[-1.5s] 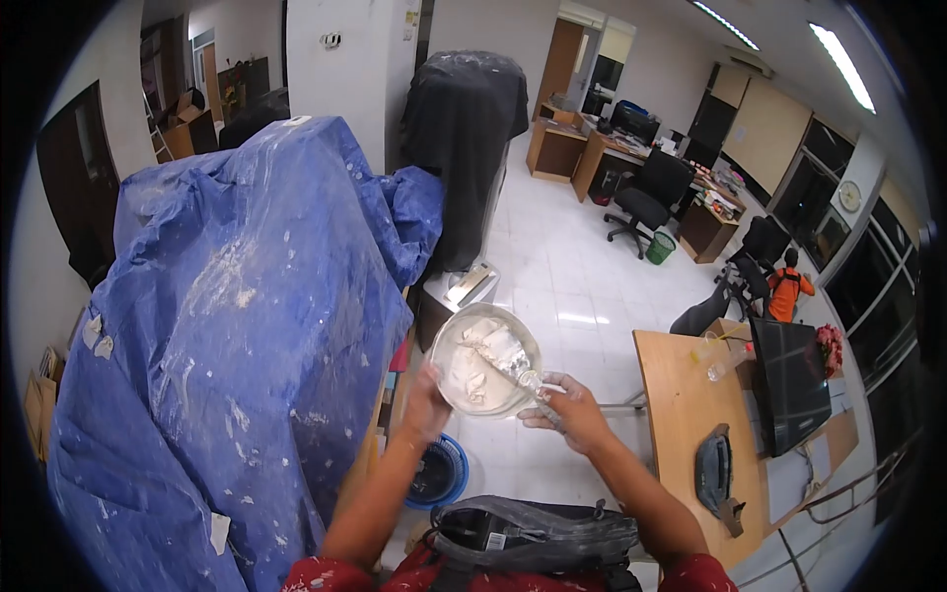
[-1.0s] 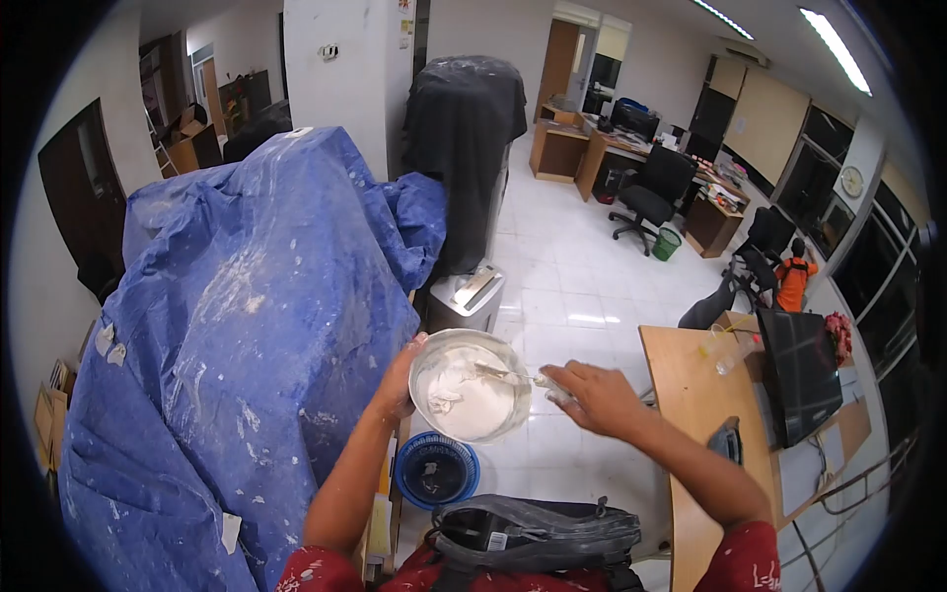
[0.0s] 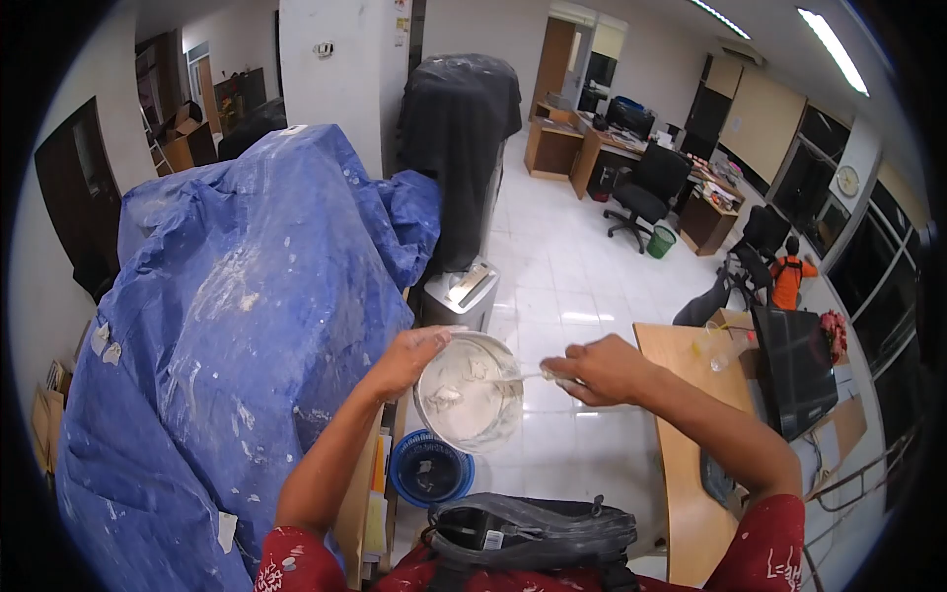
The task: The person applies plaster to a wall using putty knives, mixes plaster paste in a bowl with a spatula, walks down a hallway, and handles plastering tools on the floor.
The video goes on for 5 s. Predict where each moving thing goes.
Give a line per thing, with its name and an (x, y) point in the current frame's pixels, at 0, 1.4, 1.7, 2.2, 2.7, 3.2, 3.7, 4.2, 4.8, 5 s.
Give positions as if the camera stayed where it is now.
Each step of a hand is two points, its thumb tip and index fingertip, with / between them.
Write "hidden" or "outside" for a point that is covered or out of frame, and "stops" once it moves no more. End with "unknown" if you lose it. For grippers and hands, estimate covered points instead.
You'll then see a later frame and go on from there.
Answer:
round bowl of plaster: (469, 389) (471, 352) (459, 347) (455, 334) (458, 343) (450, 348) stops
plaster-covered putty knife: (536, 374) (511, 332) (482, 377) (478, 367) (486, 370) (490, 365) (488, 362) (498, 339) (498, 335) (484, 356)
left hand: (448, 337)/(463, 340) (431, 322)/(441, 309) (414, 326)/(419, 310) (404, 320)/(408, 303) (412, 326)/(416, 311) (401, 335)/(403, 318) (395, 338)/(398, 318) (390, 336)/(394, 318) (402, 342)/(393, 318) (396, 346)/(403, 326)
right hand: (568, 381)/(547, 362) (534, 351)/(523, 324) (513, 399)/(494, 378) (501, 396)/(481, 373) (514, 394)/(493, 376) (518, 391)/(497, 375) (521, 373)/(508, 356) (526, 362)/(513, 338) (516, 356)/(515, 341) (508, 371)/(510, 363)

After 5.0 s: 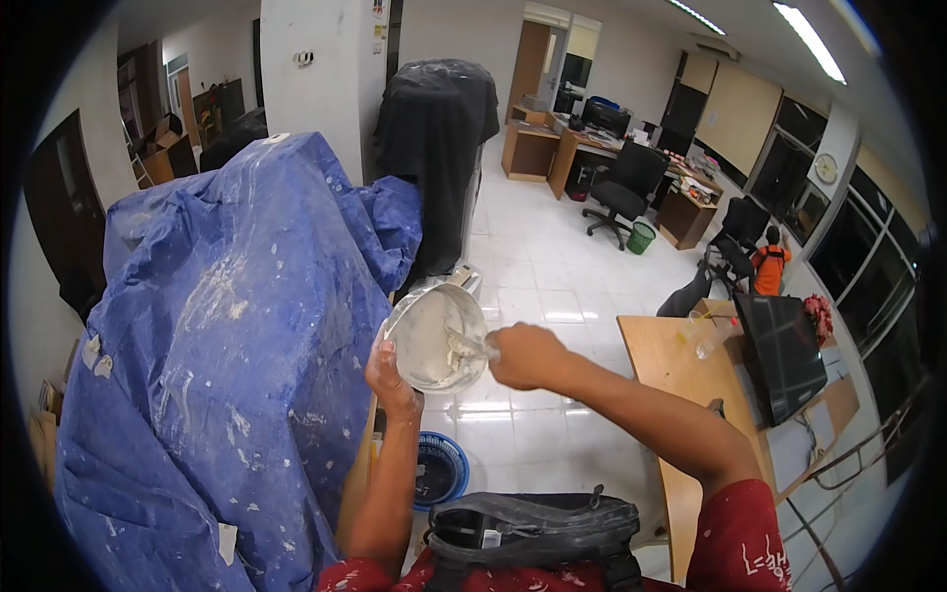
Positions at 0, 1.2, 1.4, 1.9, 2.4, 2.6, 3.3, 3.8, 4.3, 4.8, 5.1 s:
round bowl of plaster: (436, 337) (441, 342) (435, 333) (426, 316) (475, 291) (504, 264) (564, 207) (539, 166) (537, 150) (552, 135) (552, 128)
plaster-covered putty knife: (475, 348) (461, 310) (426, 348) (428, 331) (512, 303) (543, 263) (592, 216) (556, 190) (544, 164) (561, 142) (562, 128)
left hand: (389, 343)/(394, 324) (399, 345)/(403, 330) (396, 342)/(400, 327) (384, 326)/(388, 314) (433, 284)/(439, 279) (471, 256)/(470, 251) (545, 195)/(538, 192) (524, 158)/(519, 158) (528, 144)/(523, 144) (544, 129)/(539, 129) (545, 122)/(539, 123)
right hand: (498, 361)/(500, 354) (486, 335)/(486, 326) (459, 367)/(453, 357) (453, 357)/(443, 333) (539, 325)/(528, 312) (569, 279)/(556, 266) (605, 220)/(597, 218) (566, 189)/(558, 194) (552, 166)/(550, 168) (566, 145)/(564, 144) (568, 132)/(566, 132)

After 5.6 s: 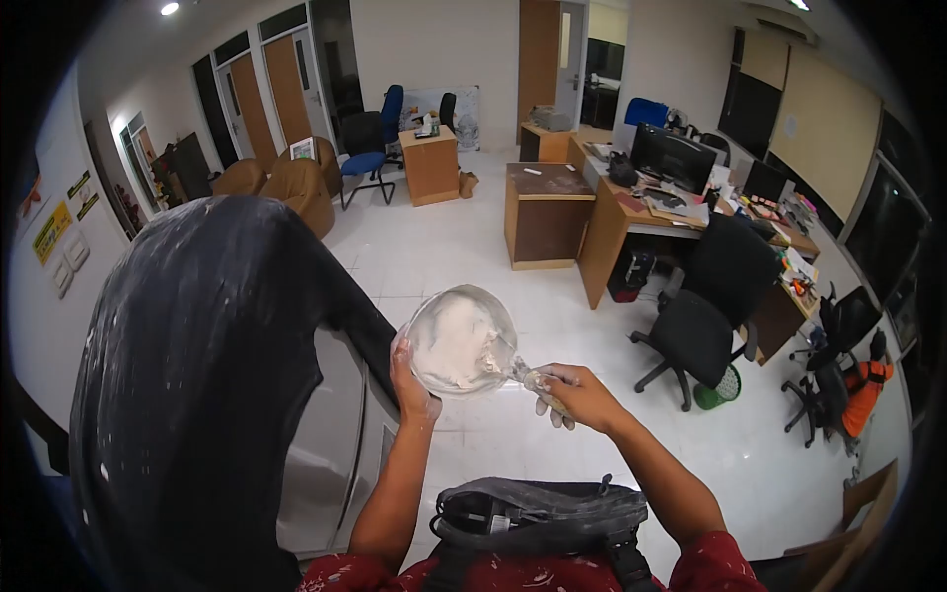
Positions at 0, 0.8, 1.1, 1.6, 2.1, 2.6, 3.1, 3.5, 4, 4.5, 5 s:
round bowl of plaster: (459, 342) (417, 198) (386, 192) (330, 163) (294, 154) (252, 167) (214, 176) (194, 183) (171, 190) (161, 192) (150, 196)
plaster-covered putty knife: (519, 373) (455, 196) (416, 171) (347, 148) (304, 135) (242, 152) (213, 158) (199, 175) (175, 181) (168, 186) (155, 190)
left hand: (403, 345)/(415, 328) (383, 205)/(395, 198) (359, 199)/(367, 193) (314, 166)/(319, 167) (277, 156)/(282, 156) (238, 168)/(241, 169) (203, 178)/(207, 179) (184, 185)/(187, 187) (163, 192)/(166, 193) (154, 194)/(156, 195) (143, 199)/(145, 199)
right hand: (542, 382)/(530, 385) (467, 194)/(458, 198) (428, 169)/(419, 165) (348, 148)/(346, 145) (303, 136)/(303, 137) (244, 151)/(241, 152) (214, 159)/(211, 159) (199, 174)/(196, 176) (176, 181)/(173, 182) (169, 185)/(166, 187) (157, 189)/(153, 190)

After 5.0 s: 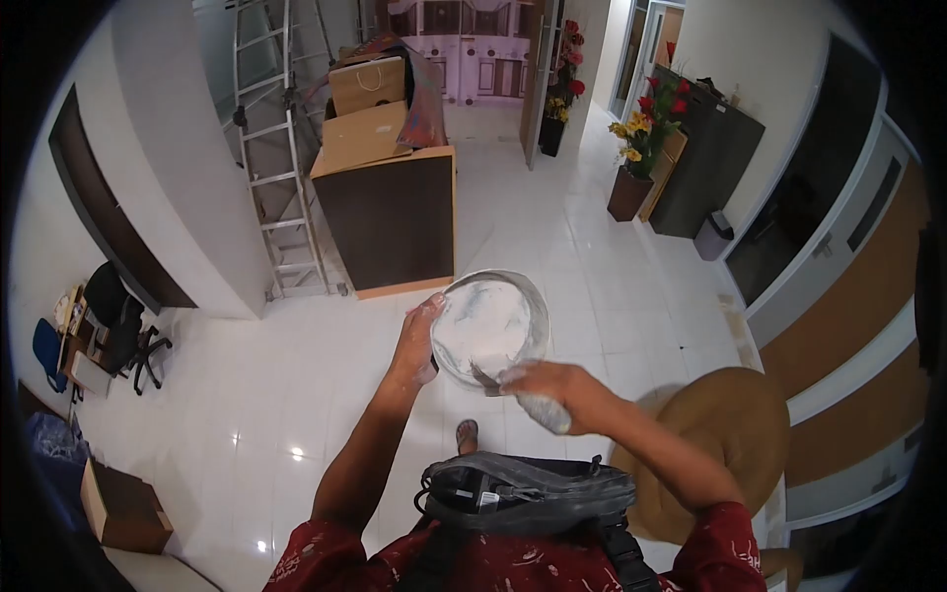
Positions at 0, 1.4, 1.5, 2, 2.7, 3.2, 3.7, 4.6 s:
round bowl of plaster: (490, 330) (515, 77) (511, 71) (498, 53) (473, 45) (461, 38) (452, 35) (419, 33)
plaster-covered putty knife: (524, 397) (542, 75) (539, 69) (525, 58) (488, 50) (473, 48) (468, 37) (427, 40)
left hand: (439, 299)/(459, 297) (501, 70)/(504, 73) (499, 65)/(501, 68) (491, 48)/(490, 50) (466, 44)/(466, 44) (458, 38)/(456, 37) (450, 35)/(446, 36) (417, 33)/(414, 33)
right hand: (542, 407)/(510, 385) (541, 76)/(541, 73) (540, 69)/(540, 68) (528, 59)/(529, 57) (489, 52)/(489, 49) (473, 49)/(473, 47) (471, 37)/(470, 37) (428, 40)/(428, 39)

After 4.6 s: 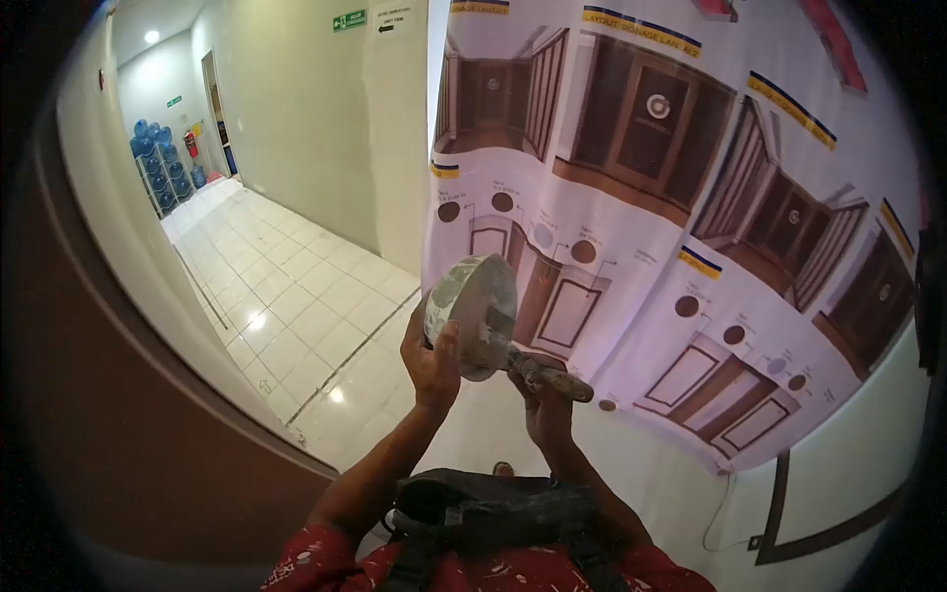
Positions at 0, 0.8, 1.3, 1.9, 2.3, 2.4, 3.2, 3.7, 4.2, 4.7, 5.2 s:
round bowl of plaster: (472, 317) (367, 194) (352, 186) (409, 163) (453, 151) (462, 151) (539, 119) (572, 109) (600, 104) (615, 102) (623, 98)
plaster-covered putty knife: (530, 367) (440, 204) (392, 160) (470, 141) (545, 152) (555, 150) (625, 124) (600, 120) (610, 119) (619, 115) (623, 108)
pink printed banner curtain: (658, 222) (658, 222) (471, 101) (543, 84) (598, 102) (598, 107) (737, 322) (737, 322) hidden hidden hidden
left hand: (452, 323)/(439, 292) (353, 193)/(349, 193) (338, 181)/(340, 186) (395, 158)/(400, 161) (443, 142)/(452, 148) (451, 142)/(460, 149) (525, 114)/(534, 118) (562, 103)/(567, 107) (598, 99)/(598, 101) (611, 98)/(611, 100) (620, 95)/(620, 96)
right hand: (532, 376)/(536, 357) (457, 199)/(453, 200) (408, 147)/(395, 153) (482, 129)/(482, 134) (554, 147)/(556, 149) (563, 146)/(562, 149) (617, 132)/(620, 133) (598, 121)/(597, 123) (611, 120)/(613, 119) (621, 117)/(622, 117) (624, 109)/(625, 110)

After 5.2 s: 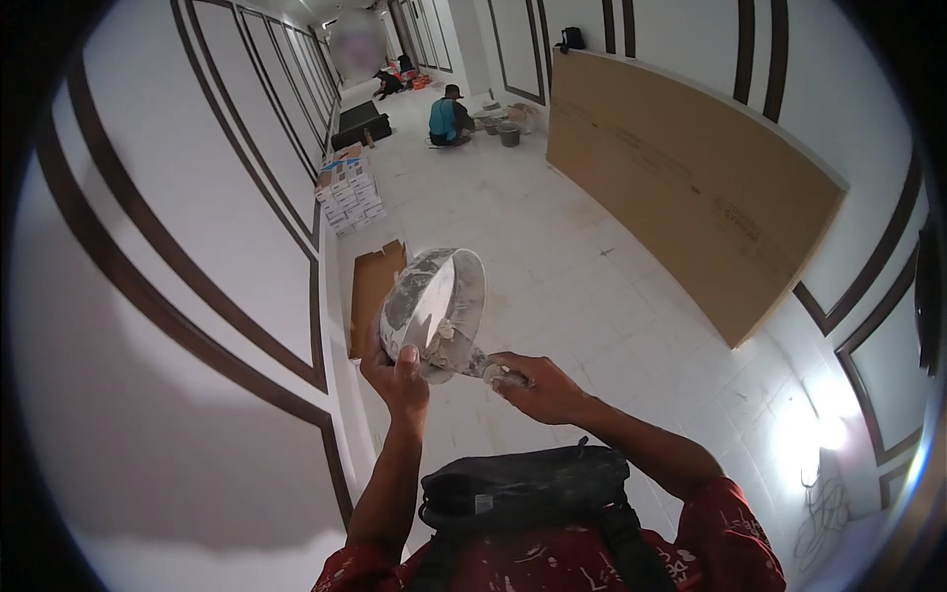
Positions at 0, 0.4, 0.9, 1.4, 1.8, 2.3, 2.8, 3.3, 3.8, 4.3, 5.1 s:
round bowl of plaster: (434, 314) (450, 179) (462, 114) (451, 80) (461, 70) (465, 63) (452, 60) (460, 61) (450, 72) (439, 95) (430, 108)
plaster-covered putty knife: (479, 366) (476, 231) (499, 133) (465, 110) (488, 81) (479, 80) (473, 70) (473, 70) (470, 80) (482, 91) (485, 90)
left hand: (410, 339)/(393, 298) (437, 192)/(415, 188) (456, 114)/(436, 121) (441, 80)/(433, 84) (458, 70)/(447, 71) (461, 60)/(452, 64) (448, 59)/(443, 59) (457, 59)/(453, 59) (445, 70)/(442, 72) (431, 92)/(432, 95) (424, 101)/(422, 109)
right hand: (497, 378)/(489, 354) (497, 235)/(484, 238) (507, 137)/(503, 134) (471, 111)/(466, 115) (492, 85)/(491, 82) (483, 81)/(480, 80) (477, 71)/(476, 72) (476, 71)/(475, 71) (474, 79)/(472, 82) (479, 92)/(481, 94) (485, 90)/(485, 92)

